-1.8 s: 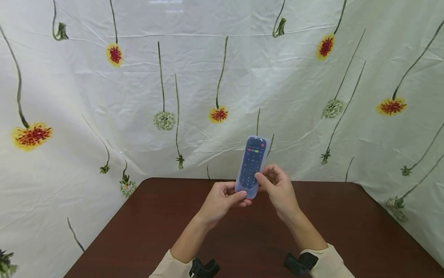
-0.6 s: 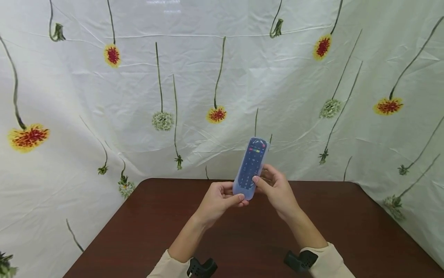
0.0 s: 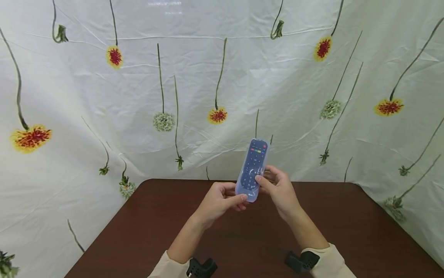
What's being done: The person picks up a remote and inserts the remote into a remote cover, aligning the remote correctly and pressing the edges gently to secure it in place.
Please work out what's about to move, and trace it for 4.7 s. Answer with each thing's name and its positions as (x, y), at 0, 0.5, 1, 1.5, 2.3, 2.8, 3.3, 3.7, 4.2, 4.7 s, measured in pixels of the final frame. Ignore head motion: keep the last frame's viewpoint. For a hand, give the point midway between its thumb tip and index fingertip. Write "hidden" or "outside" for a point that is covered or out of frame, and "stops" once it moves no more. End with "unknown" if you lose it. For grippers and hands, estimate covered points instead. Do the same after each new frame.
black remote control: (253, 168) (249, 172) (244, 178) (242, 181) (242, 185) (240, 184) (239, 179) (240, 183) stops
translucent blue remote cover: (253, 171) (249, 175) (245, 180) (243, 184) (242, 184) (240, 180) (240, 182) (241, 188) stops
left hand: (239, 194) (228, 186) (227, 179) (230, 184) (228, 185) (228, 184) (228, 186) (228, 190) (228, 190) (219, 174)
right hand: (246, 172) (245, 176) (241, 180) (238, 182) (241, 180) (242, 181) (236, 182) (236, 184) stops

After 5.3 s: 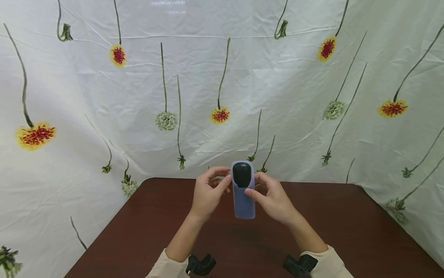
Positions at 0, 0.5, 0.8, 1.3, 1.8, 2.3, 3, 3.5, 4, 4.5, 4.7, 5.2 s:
left hand: (222, 174) (220, 174) (224, 178) (223, 178) (223, 174) (227, 177) (228, 178) stops
right hand: (236, 186) (237, 185) (237, 185) (235, 186) (234, 186) (232, 186) (240, 184) (240, 187) (245, 183) (242, 183) stops

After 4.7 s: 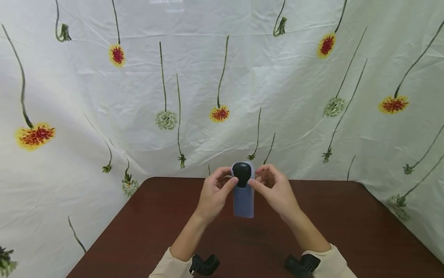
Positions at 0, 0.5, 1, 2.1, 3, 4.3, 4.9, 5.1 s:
left hand: (230, 175) (231, 177) (231, 178) (230, 178) (224, 176) (218, 173) (223, 174) (226, 176)
right hand: (243, 178) (242, 179) (244, 181) (243, 178) (235, 185) (229, 185) (231, 182) (232, 182)

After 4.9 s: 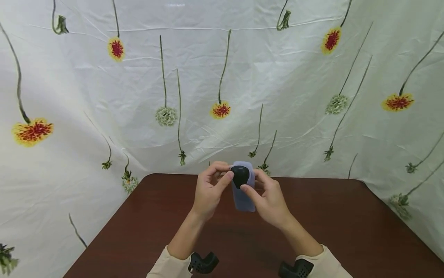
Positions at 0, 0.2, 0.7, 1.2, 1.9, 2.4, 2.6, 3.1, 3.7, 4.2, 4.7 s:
left hand: (225, 172) (227, 174) (229, 175) (230, 178) (232, 180) (230, 179) (230, 178) (230, 178) (227, 176) stops
right hand: (232, 180) (233, 180) (243, 179) (241, 183) (244, 180) (244, 179) (241, 179) (236, 182) stops

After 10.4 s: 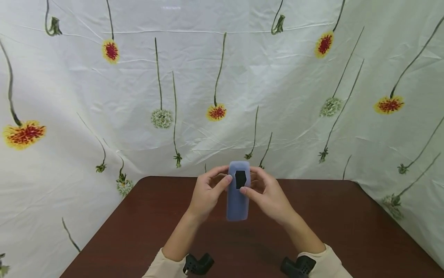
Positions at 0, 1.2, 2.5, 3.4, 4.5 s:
black remote control: (239, 191) (241, 194) (244, 184) (241, 179) (240, 176)
translucent blue remote cover: (238, 192) (241, 196) (244, 184) (240, 179) (240, 177)
right hand: (232, 179) (230, 185) (237, 179) (235, 183) (234, 190)

